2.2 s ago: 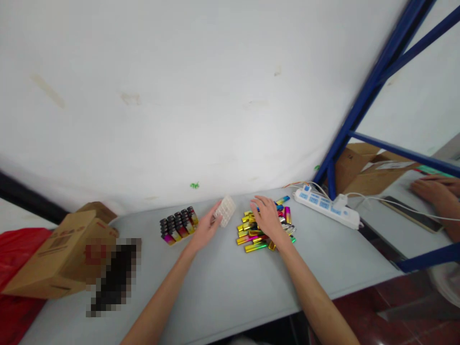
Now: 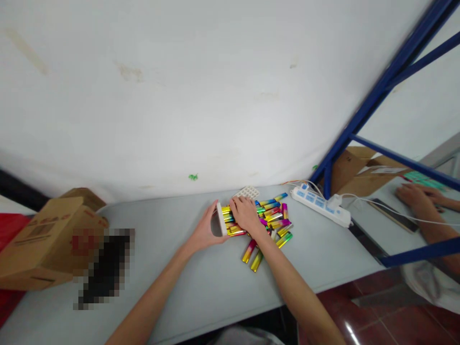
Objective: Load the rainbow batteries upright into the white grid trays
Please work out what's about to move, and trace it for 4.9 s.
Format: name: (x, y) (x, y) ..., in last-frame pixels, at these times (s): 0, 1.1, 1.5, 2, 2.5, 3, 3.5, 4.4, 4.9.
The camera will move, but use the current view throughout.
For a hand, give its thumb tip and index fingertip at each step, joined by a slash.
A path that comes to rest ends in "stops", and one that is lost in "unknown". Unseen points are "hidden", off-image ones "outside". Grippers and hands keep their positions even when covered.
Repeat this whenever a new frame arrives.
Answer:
white grid tray: (221, 218) (217, 225) (217, 225) (216, 226) (215, 223) (214, 229) (209, 231) (199, 233) (203, 235)
bunch of rainbow batteries: (233, 220) (233, 225) (233, 225) (230, 225) (226, 223) (224, 229) (221, 230) (226, 235) (227, 236)
left hand: (228, 235)/(218, 201) (223, 240)/(220, 208) (223, 240)/(219, 208) (222, 240)/(219, 208) (223, 242)/(214, 204) (219, 246)/(217, 211) (216, 249)/(213, 212) (209, 251)/(207, 214) (207, 256)/(201, 218)
right hand: (230, 202)/(231, 204) (240, 196)/(239, 196) (238, 195)/(236, 195) (229, 204)/(232, 210) (221, 216)/(217, 210) (216, 224)/(217, 218) (216, 227)/(214, 222) (212, 233)/(213, 229) (211, 239)/(213, 231)

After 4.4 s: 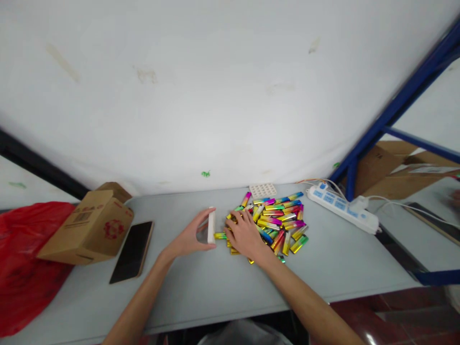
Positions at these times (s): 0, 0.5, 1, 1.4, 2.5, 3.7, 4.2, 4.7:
white grid tray: (262, 191) (262, 191) (262, 191) (262, 191) (213, 253) (196, 233) (223, 210) (223, 216)
white grid tray: (211, 227) (214, 230) (197, 209) (204, 207) (225, 192) stops
bunch of rainbow batteries: (237, 231) (239, 232) (246, 234) (246, 234) hidden hidden hidden hidden
red and gold battery: hidden hidden hidden hidden hidden (254, 212) (245, 197) (238, 211)
left hand: (221, 245)/(219, 210) (219, 250)/(214, 213) (203, 220)/(195, 209) (202, 225)/(206, 215) (215, 198)/(218, 196) (192, 246)/(185, 226) (218, 220)/(216, 199) (219, 227)/(216, 205)
right hand: (224, 228)/(225, 224) (223, 234)/(225, 226) (247, 205)/(246, 202) (264, 200)/(260, 197) (221, 262)/(217, 263) (250, 216)/(250, 213) (241, 188)/(244, 191) (236, 198)/(239, 217)

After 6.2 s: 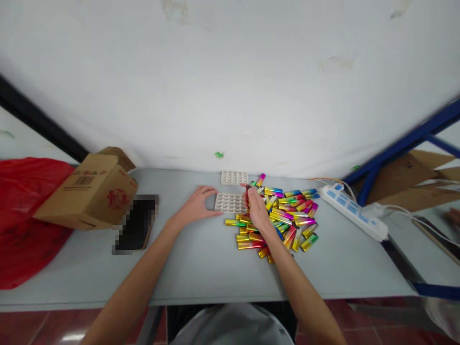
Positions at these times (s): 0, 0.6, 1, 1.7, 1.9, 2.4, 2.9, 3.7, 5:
green and gold battery: hidden hidden hidden (245, 208) (251, 199) (246, 194) (248, 197) (252, 203) (234, 200)

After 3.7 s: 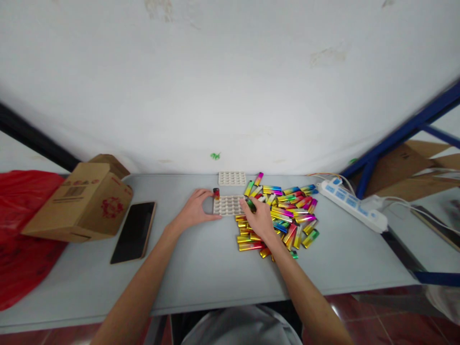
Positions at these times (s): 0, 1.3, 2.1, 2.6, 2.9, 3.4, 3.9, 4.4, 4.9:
green and gold battery: (251, 204) (231, 203) (215, 199) stops
silver and gold battery: hidden hidden hidden hidden (256, 190) (260, 181) (246, 194) (248, 202) (245, 204)
right hand: (240, 200)/(247, 212) (228, 196)/(235, 207) (215, 198)/(220, 198) (258, 184)/(259, 183) (254, 186)/(261, 181) (256, 176)/(258, 179) (241, 187)/(249, 203) (239, 198)/(245, 209) (235, 198)/(243, 210)

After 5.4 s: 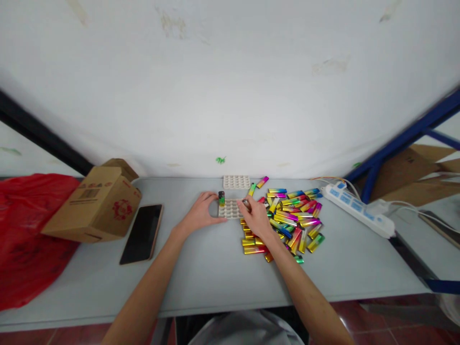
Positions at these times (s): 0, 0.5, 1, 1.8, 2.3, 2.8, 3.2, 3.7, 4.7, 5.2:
silver and gold battery: (247, 205) (229, 206) (220, 207) (220, 203) stops
magenta and gold battery: (262, 182) (262, 182) (262, 182) (264, 181) (263, 181) (253, 203) (250, 210) (248, 210) (243, 209) (228, 208)
right hand: (239, 202)/(242, 209) (228, 201)/(233, 209) (224, 206)/(227, 206) (262, 181)/(266, 179) (259, 179)/(258, 179) (241, 199)/(249, 211) (241, 206)/(244, 217) (238, 204)/(244, 217) (237, 206)/(237, 212) (226, 207)/(225, 209)

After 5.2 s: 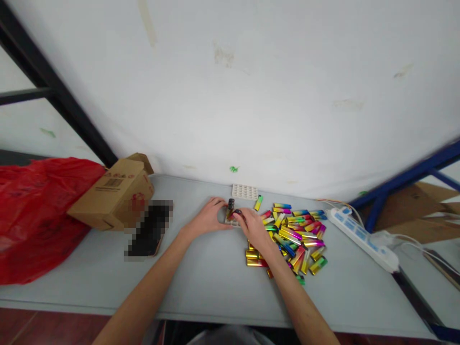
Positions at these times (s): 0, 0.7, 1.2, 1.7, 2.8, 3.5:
green and gold battery: (258, 202) (259, 203) (266, 198) (265, 208) (261, 219) (258, 215)
right hand: (234, 214)/(232, 216) (257, 197)/(258, 199) (262, 198)/(261, 193) (264, 204)/(258, 206) (252, 212)/(258, 227) (251, 212)/(250, 216)

